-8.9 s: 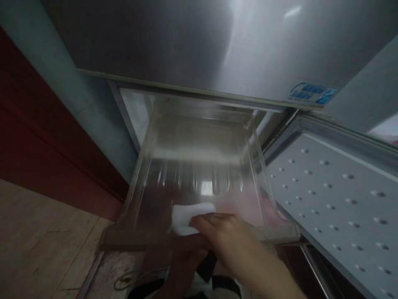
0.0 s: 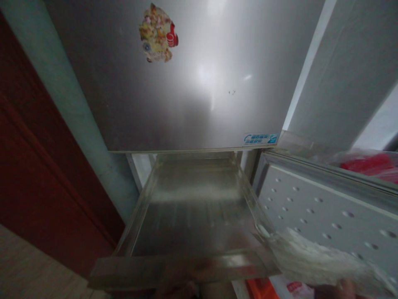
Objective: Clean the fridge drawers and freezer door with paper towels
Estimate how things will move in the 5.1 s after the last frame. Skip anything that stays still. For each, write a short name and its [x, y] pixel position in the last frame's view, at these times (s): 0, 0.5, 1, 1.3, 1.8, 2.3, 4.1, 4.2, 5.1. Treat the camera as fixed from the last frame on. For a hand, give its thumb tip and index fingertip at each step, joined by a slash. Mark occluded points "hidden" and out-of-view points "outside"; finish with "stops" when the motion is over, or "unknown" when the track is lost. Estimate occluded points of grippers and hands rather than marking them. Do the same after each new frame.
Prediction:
clear plastic freezer drawer: hidden hidden [187, 211] [189, 200] [195, 183] [193, 173] stops
white paper towel: hidden [316, 192] [293, 293] [255, 243] [235, 213] [237, 228] [222, 261] [213, 258] [120, 187]

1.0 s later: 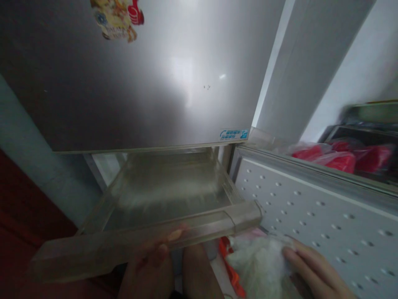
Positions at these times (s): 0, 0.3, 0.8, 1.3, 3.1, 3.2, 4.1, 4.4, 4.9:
clear plastic freezer drawer: [165, 212] [166, 200] [172, 182] [170, 171] stops
white paper towel: [261, 266] [231, 231] [213, 206] [216, 220] [202, 253] [194, 253] [75, 196] [97, 183] [117, 182]
left hand: [166, 241]/[178, 236] [172, 216]/[181, 211] [175, 184]/[183, 183] [174, 170]/[180, 169] [202, 246]/[206, 232] [202, 250]/[205, 248] [94, 208]/[82, 194] [122, 191]/[108, 175] [142, 188]/[135, 173]
right hand: [288, 256]/[274, 242] [248, 228]/[234, 219] [228, 204]/[218, 201] [227, 210]/[219, 208] [202, 235]/[199, 240] [196, 241]/[196, 246] [221, 163]/[217, 156] stops

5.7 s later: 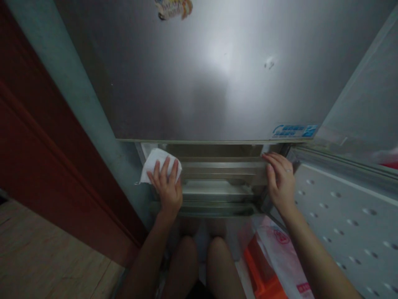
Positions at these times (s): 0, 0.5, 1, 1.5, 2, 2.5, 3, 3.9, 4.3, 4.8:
white paper towel: [160, 167] [184, 169] [150, 170] [171, 168] [195, 165] [162, 166] [216, 165] [250, 166] [252, 163] [259, 171]
left hand: [178, 177]/[177, 161] [201, 181]/[201, 165] [169, 178]/[159, 163] [188, 179]/[185, 163] [210, 178]/[211, 160] [181, 174]/[177, 158] [228, 178]/[235, 161] [261, 184]/[272, 171] [268, 180]/[277, 168] [270, 190]/[280, 181]
right hand: [269, 167]/[262, 156] [272, 175]/[278, 157] [271, 193]/[282, 177] [272, 194]/[278, 178] [272, 196]/[276, 181] [271, 199]/[274, 184] [270, 199]/[274, 185] [281, 199]/[274, 186] [280, 199]/[273, 186] [290, 200]/[273, 186]

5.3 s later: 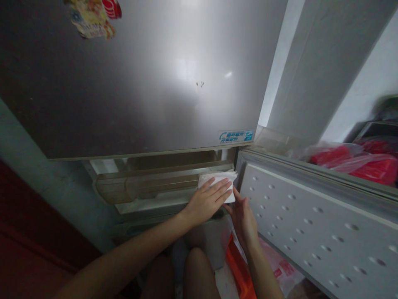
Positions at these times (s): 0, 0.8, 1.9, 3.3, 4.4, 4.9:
white paper towel: [219, 185] [227, 152] hidden [228, 180] [188, 191] [182, 187]
left hand: [224, 201]/[232, 192] [228, 165]/[239, 152] unknown
right hand: [245, 198]/[231, 187] [246, 198]/[231, 187] [257, 202]/[245, 192] [269, 201]/[258, 187] [231, 192]/[232, 175] [230, 192]/[232, 176]

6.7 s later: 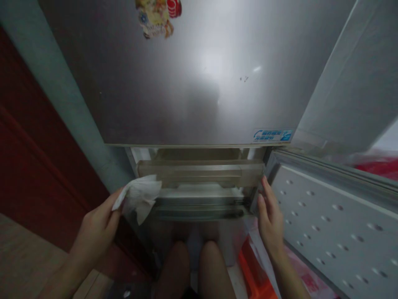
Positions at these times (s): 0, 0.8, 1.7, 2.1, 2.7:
white paper towel: [139, 196] [140, 228] [179, 190] [257, 190] [148, 195]
left hand: [123, 204]/[131, 188] [135, 223]/[142, 217] [176, 186]/[178, 186] [255, 184]/[259, 190] [145, 194]/[148, 193]
right hand: [259, 197]/[263, 180] [262, 195]/[264, 180] [266, 195]/[266, 179] [283, 198]/[272, 183] [267, 194]/[264, 180]

